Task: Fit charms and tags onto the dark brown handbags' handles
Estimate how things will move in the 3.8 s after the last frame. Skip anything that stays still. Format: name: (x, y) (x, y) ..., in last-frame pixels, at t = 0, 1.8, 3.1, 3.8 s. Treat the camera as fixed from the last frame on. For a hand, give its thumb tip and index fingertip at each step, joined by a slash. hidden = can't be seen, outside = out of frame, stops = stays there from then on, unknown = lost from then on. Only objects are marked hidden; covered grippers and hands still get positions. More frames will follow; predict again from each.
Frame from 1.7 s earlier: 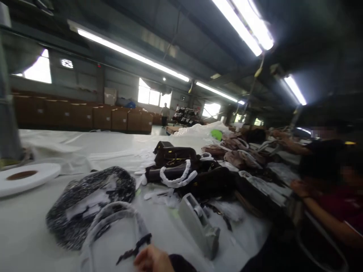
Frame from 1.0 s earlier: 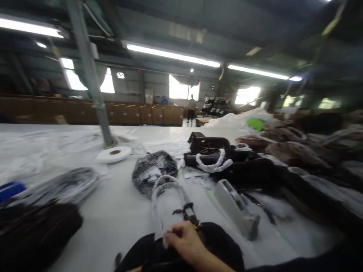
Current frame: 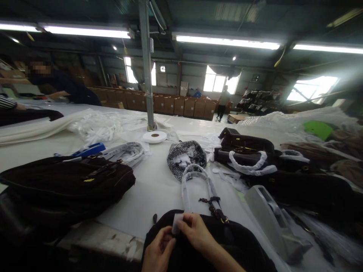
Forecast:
dark handbag with white-wrapped handles: (205, 248) hidden (207, 241) (207, 241)
small white wrapping piece: (178, 223) (172, 228) (181, 216) (182, 215)
right hand: (177, 222)/(173, 228) (176, 233)/(172, 235) (182, 218)/(181, 221) (184, 218)/(182, 223)

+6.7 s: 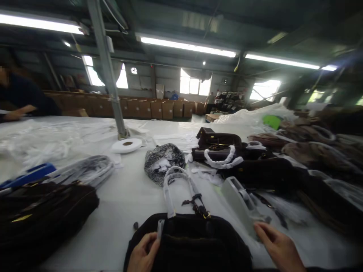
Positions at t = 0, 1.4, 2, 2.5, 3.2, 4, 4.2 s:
small white wrapping piece: hidden (161, 229) (157, 232) (154, 234) (163, 237) stops
right hand: (251, 231)/(249, 232) (160, 237)/(160, 245) (159, 238)/(157, 239) (162, 241)/(157, 232) (159, 237)/(158, 243) (159, 229)/(162, 233) (160, 235)/(162, 236)

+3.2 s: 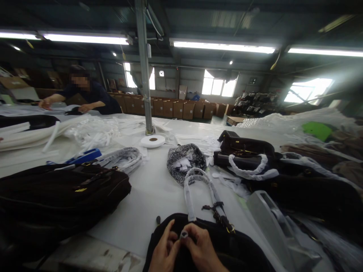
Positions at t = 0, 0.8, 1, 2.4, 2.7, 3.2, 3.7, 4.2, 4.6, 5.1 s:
dark handbag with white-wrapped handles: (211, 249) (213, 250) (214, 251) (230, 246) (226, 246) (221, 246) (216, 245) (215, 250) (208, 245) (202, 243)
small white wrapping piece: hidden hidden hidden hidden hidden (238, 187) (235, 200) (221, 196) (183, 204) (173, 205)
right hand: (183, 235)/(183, 241) (183, 226)/(185, 232) (184, 233)/(186, 235) (181, 223)/(178, 225) (230, 191)/(226, 188) (235, 191)/(238, 191) (235, 199)/(236, 205) (224, 196)/(219, 195) (182, 203)/(181, 204) (172, 201)/(176, 202)

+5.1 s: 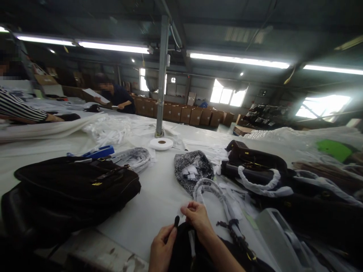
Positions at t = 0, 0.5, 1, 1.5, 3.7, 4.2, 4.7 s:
small white wrapping piece: (182, 212) (179, 217) (175, 221) (174, 222) hidden (176, 230) (182, 232)
left hand: (177, 228)/(179, 226) (177, 228)/(179, 225) (171, 227)/(166, 218) (176, 229)/(173, 229) unknown
right hand: (181, 207)/(184, 209) (180, 215)/(177, 220) (179, 219)/(173, 211) (175, 224)/(172, 216) unknown

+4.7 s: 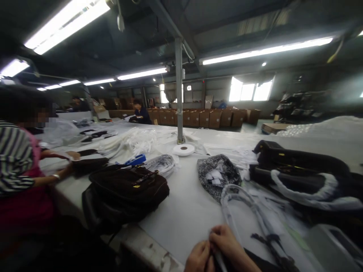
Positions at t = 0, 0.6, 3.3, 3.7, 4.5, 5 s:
left hand: (214, 257)/(217, 247) (210, 240)/(210, 244) (213, 245)/(210, 247) (208, 245)/(209, 250) (208, 242)/(207, 249) (208, 245)/(212, 248)
right hand: (211, 238)/(211, 243) (211, 235)/(210, 241) (249, 268)/outside (210, 248)/(208, 250) (212, 245)/(212, 253) (211, 246)/(211, 252)

